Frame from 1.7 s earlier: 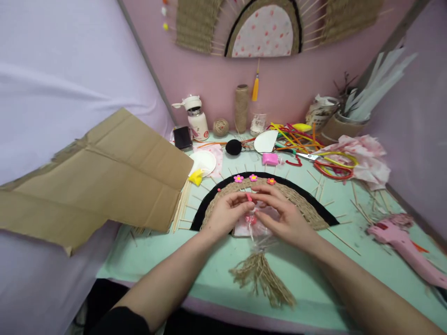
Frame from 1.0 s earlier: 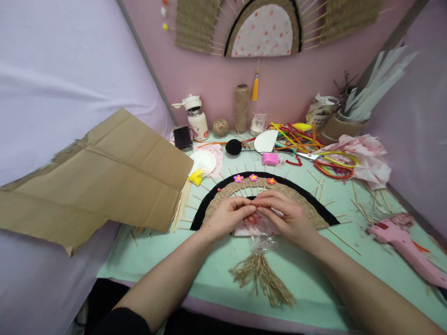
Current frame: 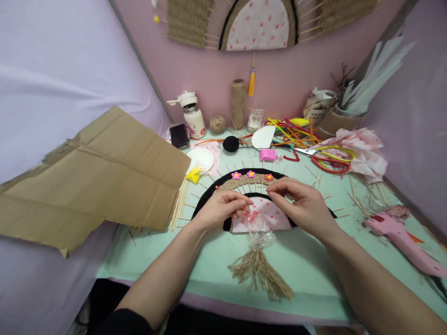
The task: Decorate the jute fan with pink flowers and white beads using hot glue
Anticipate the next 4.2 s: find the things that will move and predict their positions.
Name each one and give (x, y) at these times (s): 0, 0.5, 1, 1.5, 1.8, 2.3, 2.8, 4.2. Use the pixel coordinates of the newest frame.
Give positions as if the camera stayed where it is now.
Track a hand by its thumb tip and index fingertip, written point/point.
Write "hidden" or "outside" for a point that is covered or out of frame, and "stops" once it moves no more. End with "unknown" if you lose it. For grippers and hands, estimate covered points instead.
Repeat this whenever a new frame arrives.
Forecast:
clear plastic bag of coral-pink clay: (251, 218) (263, 227) (255, 219) (255, 207) (250, 204) (246, 198) (251, 201) (249, 206)
left hand: (250, 200)/(250, 206) (266, 242)/(271, 228) (248, 204)/(256, 208) (253, 220)/(258, 221) (254, 226)/(257, 209) (250, 213)/(250, 208) (245, 196)/(246, 202) (259, 211)/(253, 204)
right hand: (272, 193)/(269, 195) (269, 196)/(266, 200) (269, 199)/(266, 204) (268, 201)/(265, 205) (268, 199)/(264, 204) (265, 202)/(262, 206) (258, 202)/(255, 207) (258, 208)/(260, 210)

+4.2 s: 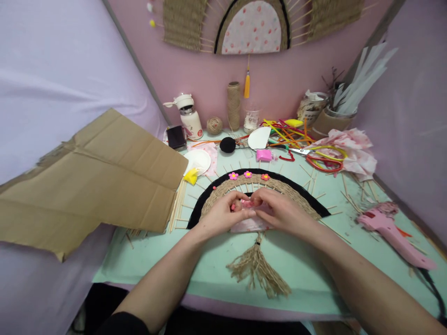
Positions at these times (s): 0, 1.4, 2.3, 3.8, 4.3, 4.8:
left hand: (255, 210)/(250, 203) (182, 170)/(213, 162) (191, 174)/(216, 165) (180, 172)/(211, 161) (184, 172)/(215, 162) (184, 172)/(215, 163)
right hand: (255, 208)/(257, 209) (219, 222)/(204, 192) (216, 224)/(202, 191) (212, 236)/(199, 203) (211, 222)/(203, 191) (211, 228)/(201, 197)

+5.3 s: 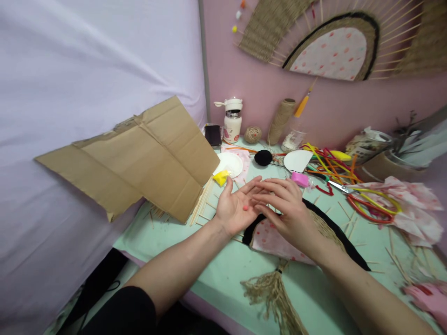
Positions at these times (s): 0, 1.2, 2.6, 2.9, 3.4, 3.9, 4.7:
small coral-pink clay ball: (246, 207) (247, 196) stops
left hand: (233, 176)/(261, 176) (236, 176)/(237, 172) (242, 193)/(244, 195) stops
right hand: (259, 202)/(252, 201) (249, 192)/(248, 194) (247, 196)/(245, 200) (246, 196)/(245, 200) (249, 195)/(248, 198) (251, 201)/(246, 203) (251, 200)/(246, 202)

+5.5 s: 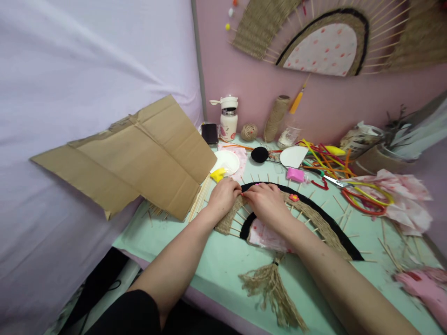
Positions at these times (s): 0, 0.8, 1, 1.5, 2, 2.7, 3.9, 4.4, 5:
left hand: (239, 189)/(241, 193) (239, 189)/(242, 191) (239, 189)/(241, 192) (238, 189)/(241, 189) (239, 191)/(241, 191) (237, 189)/(242, 189) (240, 191)/(242, 192) (241, 192)/(243, 190) (231, 183)/(237, 178)
right hand: (248, 196)/(244, 199) (248, 197)/(244, 198) (247, 197)/(243, 199) (246, 196)/(244, 198) (246, 196)/(244, 199) (246, 196)/(244, 199) (254, 192)/(249, 191) (254, 192)/(249, 192) (254, 198)/(235, 180)

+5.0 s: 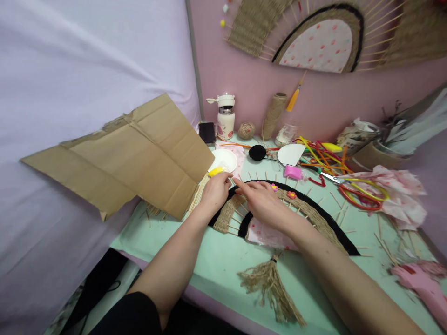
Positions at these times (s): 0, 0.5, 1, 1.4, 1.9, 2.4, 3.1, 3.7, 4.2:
clear plastic bag of coral-pink clay: (265, 232) (265, 232) (265, 232) (265, 232) (265, 232) (265, 232) (265, 232) (285, 230) (277, 203)
left hand: (229, 182)/(235, 177) (230, 184)/(235, 181) (230, 184)/(235, 181) (231, 184)/(235, 182) (231, 185)/(236, 182) (230, 174)/(234, 173) (261, 210)/(262, 213) (280, 240)/(282, 221) (268, 208)/(272, 197)
right hand: (252, 196)/(233, 179) (250, 196)/(233, 176) (251, 197)/(233, 177) (249, 198)/(234, 177) (247, 196)/(234, 178) (276, 176)/(269, 154) (293, 178)/(286, 165) (291, 181)/(283, 171) (289, 180)/(282, 171)

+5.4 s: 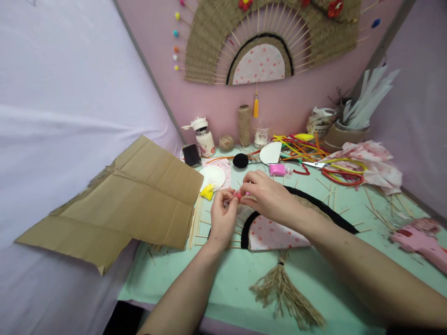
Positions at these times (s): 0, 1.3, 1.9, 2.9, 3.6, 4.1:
clear plastic bag of coral-pink clay: (237, 197) (244, 201) (262, 224) (264, 224) (264, 224) hidden
left hand: (236, 197)/(234, 200) (239, 200)/(236, 202) (276, 242)/(268, 223) (245, 204)/(242, 201) (225, 189)/(229, 188) (202, 185)/(225, 179)
right hand: (241, 197)/(243, 197) (245, 200)/(248, 203) (246, 183)/(242, 187) (249, 188)/(244, 185) (242, 192)/(238, 195) (226, 235)/(215, 204)

